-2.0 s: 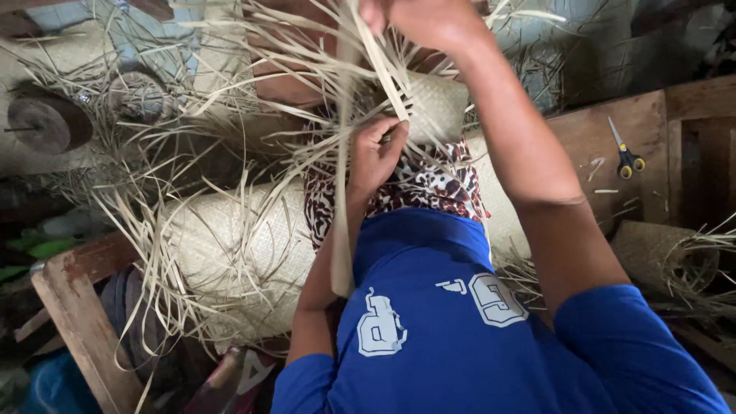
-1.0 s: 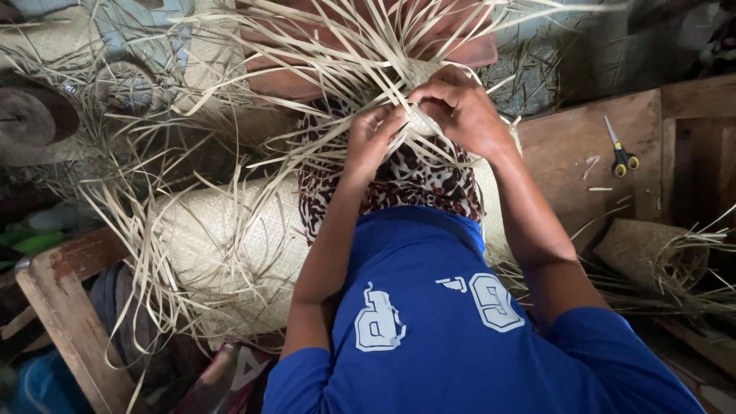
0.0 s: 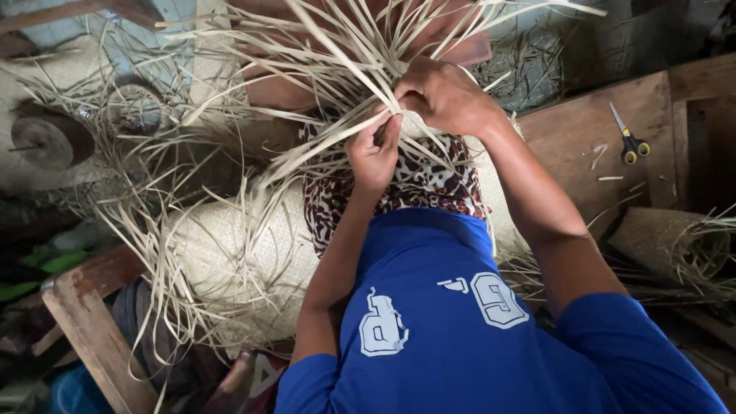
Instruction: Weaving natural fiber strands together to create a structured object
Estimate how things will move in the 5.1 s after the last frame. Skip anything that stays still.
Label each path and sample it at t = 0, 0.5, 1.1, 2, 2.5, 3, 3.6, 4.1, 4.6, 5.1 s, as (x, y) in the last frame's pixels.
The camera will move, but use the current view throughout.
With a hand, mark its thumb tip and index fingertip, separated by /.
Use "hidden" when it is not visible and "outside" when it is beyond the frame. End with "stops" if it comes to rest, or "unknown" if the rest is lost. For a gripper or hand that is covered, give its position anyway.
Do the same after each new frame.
left hand: (398, 120)/(391, 109) (403, 110)/(398, 108) (393, 111)/(394, 102) (395, 118)/(403, 108) (392, 128)/(396, 127) (398, 126)/(411, 111) (398, 126)/(400, 128) (394, 127)/(396, 134) (396, 127)/(402, 128) (398, 130)/(401, 130)
right hand: (404, 98)/(398, 103) (403, 106)/(403, 105) (415, 91)/(397, 83) (421, 122)/(410, 105) (417, 114)/(406, 94) (402, 110)/(406, 101) stops

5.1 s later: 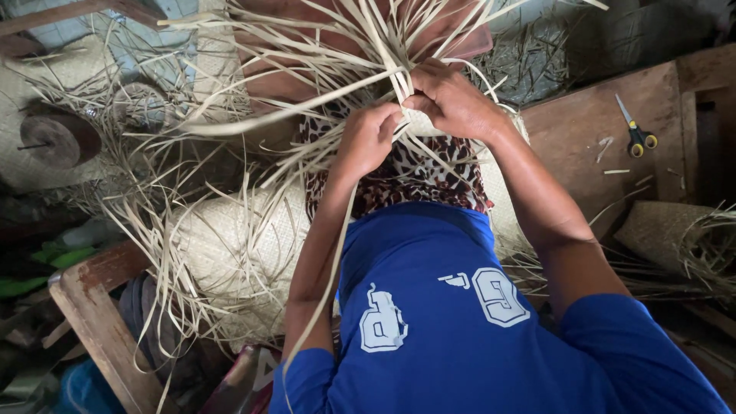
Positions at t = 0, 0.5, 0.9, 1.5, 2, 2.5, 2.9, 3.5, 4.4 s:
left hand: (397, 120)/(401, 120) (289, 175)/(297, 151) (401, 114)/(403, 104) (402, 118)/(408, 113) (400, 117)/(402, 113) (399, 113)/(403, 103) (399, 120)/(404, 113) (397, 116)/(406, 110) (398, 107)/(401, 109)
right hand: (405, 103)/(406, 94) (401, 101)/(399, 90) (400, 100)/(398, 94) (409, 90)/(400, 93) (408, 86)/(400, 79) (406, 98)/(405, 87) (398, 101)/(397, 98) (420, 135)/(415, 130) (424, 131)/(414, 124)

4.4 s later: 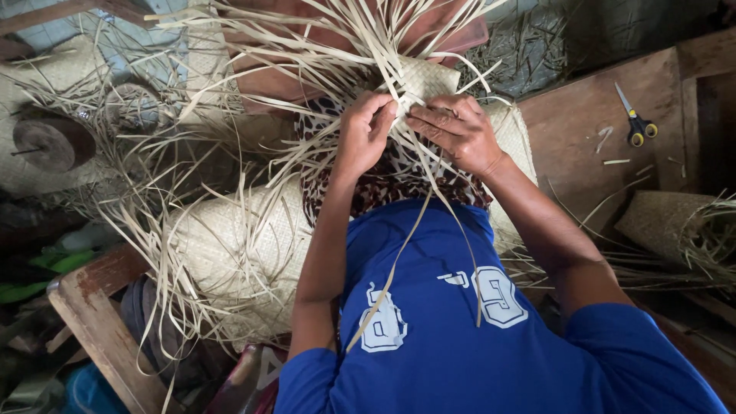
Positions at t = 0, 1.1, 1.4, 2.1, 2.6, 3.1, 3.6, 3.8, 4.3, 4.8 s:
partly woven straw basket with long loose strands: (419, 91) (412, 92) (414, 91) (410, 92) (409, 94) (405, 101) (406, 102) (408, 101) stops
left hand: (391, 105)/(395, 107) (395, 108)/(396, 108) (394, 107)/(394, 103) (391, 111)/(394, 111) (395, 114)/(396, 111) (387, 119)/(393, 107) (382, 114)/(392, 121) (394, 120)/(395, 107) (399, 130)/(393, 127) (396, 124)/(397, 113)
right hand: (419, 130)/(409, 123) (422, 106)/(416, 108) (446, 122)/(415, 130) (423, 104)/(405, 107) (414, 105)/(403, 108) (396, 92)/(386, 95) (387, 96)/(388, 94) (391, 100)/(388, 93) (415, 92)/(388, 94) (399, 84)/(394, 89)

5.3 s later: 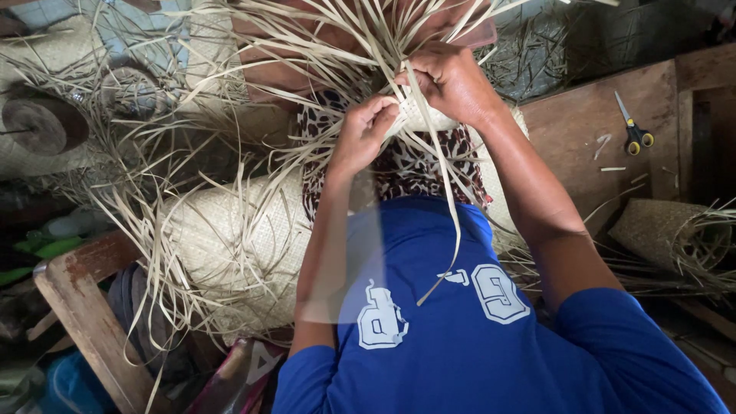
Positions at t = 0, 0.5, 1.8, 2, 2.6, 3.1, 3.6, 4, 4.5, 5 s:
left hand: (398, 109)/(403, 113) (395, 113)/(402, 113) (398, 114)/(406, 111) (385, 114)/(377, 140) (403, 112)/(404, 105) (402, 113)/(404, 102) (409, 117)/(409, 113) (401, 113)/(402, 121) (403, 112)/(401, 110) (401, 113)/(403, 104)
right hand: (408, 72)/(403, 77) (405, 76)/(403, 82) (405, 78)/(405, 81) (404, 79)/(402, 81) (409, 77)/(405, 83) (412, 77)/(405, 84) (406, 81)/(397, 76) (425, 108)/(418, 117) (422, 125)/(417, 125) (425, 126)/(418, 124)

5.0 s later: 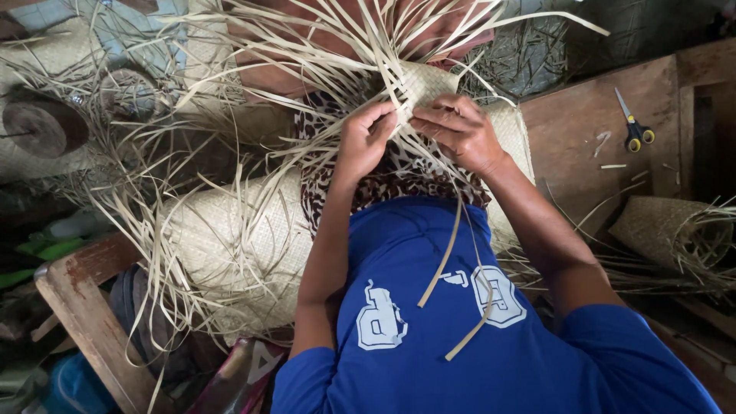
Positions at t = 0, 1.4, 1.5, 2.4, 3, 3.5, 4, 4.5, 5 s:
partly woven straw basket with long loose strands: (419, 92) (414, 93) (413, 93) (417, 91) (415, 93) (413, 92) (417, 88) (408, 90) (403, 92)
left hand: (395, 112)/(397, 103) (362, 134)/(361, 113) (353, 138)/(348, 118) (398, 111)/(401, 113) (403, 113)/(407, 108) (396, 113)/(399, 107) (394, 105)/(399, 102) (382, 112)/(381, 122) (379, 126)/(373, 123)
right hand: (419, 126)/(412, 124) (419, 121)/(413, 121) (418, 119)/(413, 119) (427, 117)/(415, 120) (421, 92)/(411, 101) (416, 101)/(405, 101) (431, 122)/(411, 126) (412, 118)/(416, 104) (403, 104)/(396, 103)

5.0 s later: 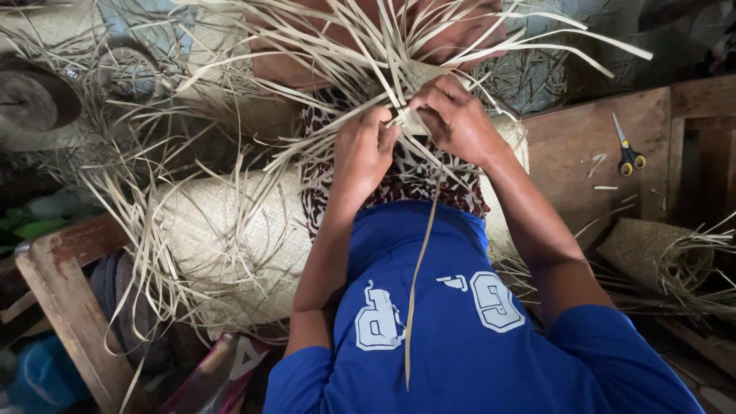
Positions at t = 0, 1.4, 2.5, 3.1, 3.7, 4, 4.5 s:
partly woven straw basket with long loose strands: (423, 97) (429, 101) (429, 101) (451, 77) (447, 76) (447, 79) (457, 81)
left hand: (395, 128)/(390, 125) (460, 194)/(457, 192) (407, 114)/(405, 121) (425, 86)/(429, 82) (421, 95)/(427, 96) (426, 99)/(430, 89) (429, 99)/(430, 101)
right hand: (421, 109)/(415, 107) (421, 90)/(420, 88) (423, 122)/(429, 107) (456, 99)/(463, 87) (439, 93)/(434, 87) (434, 75)/(438, 72) outside

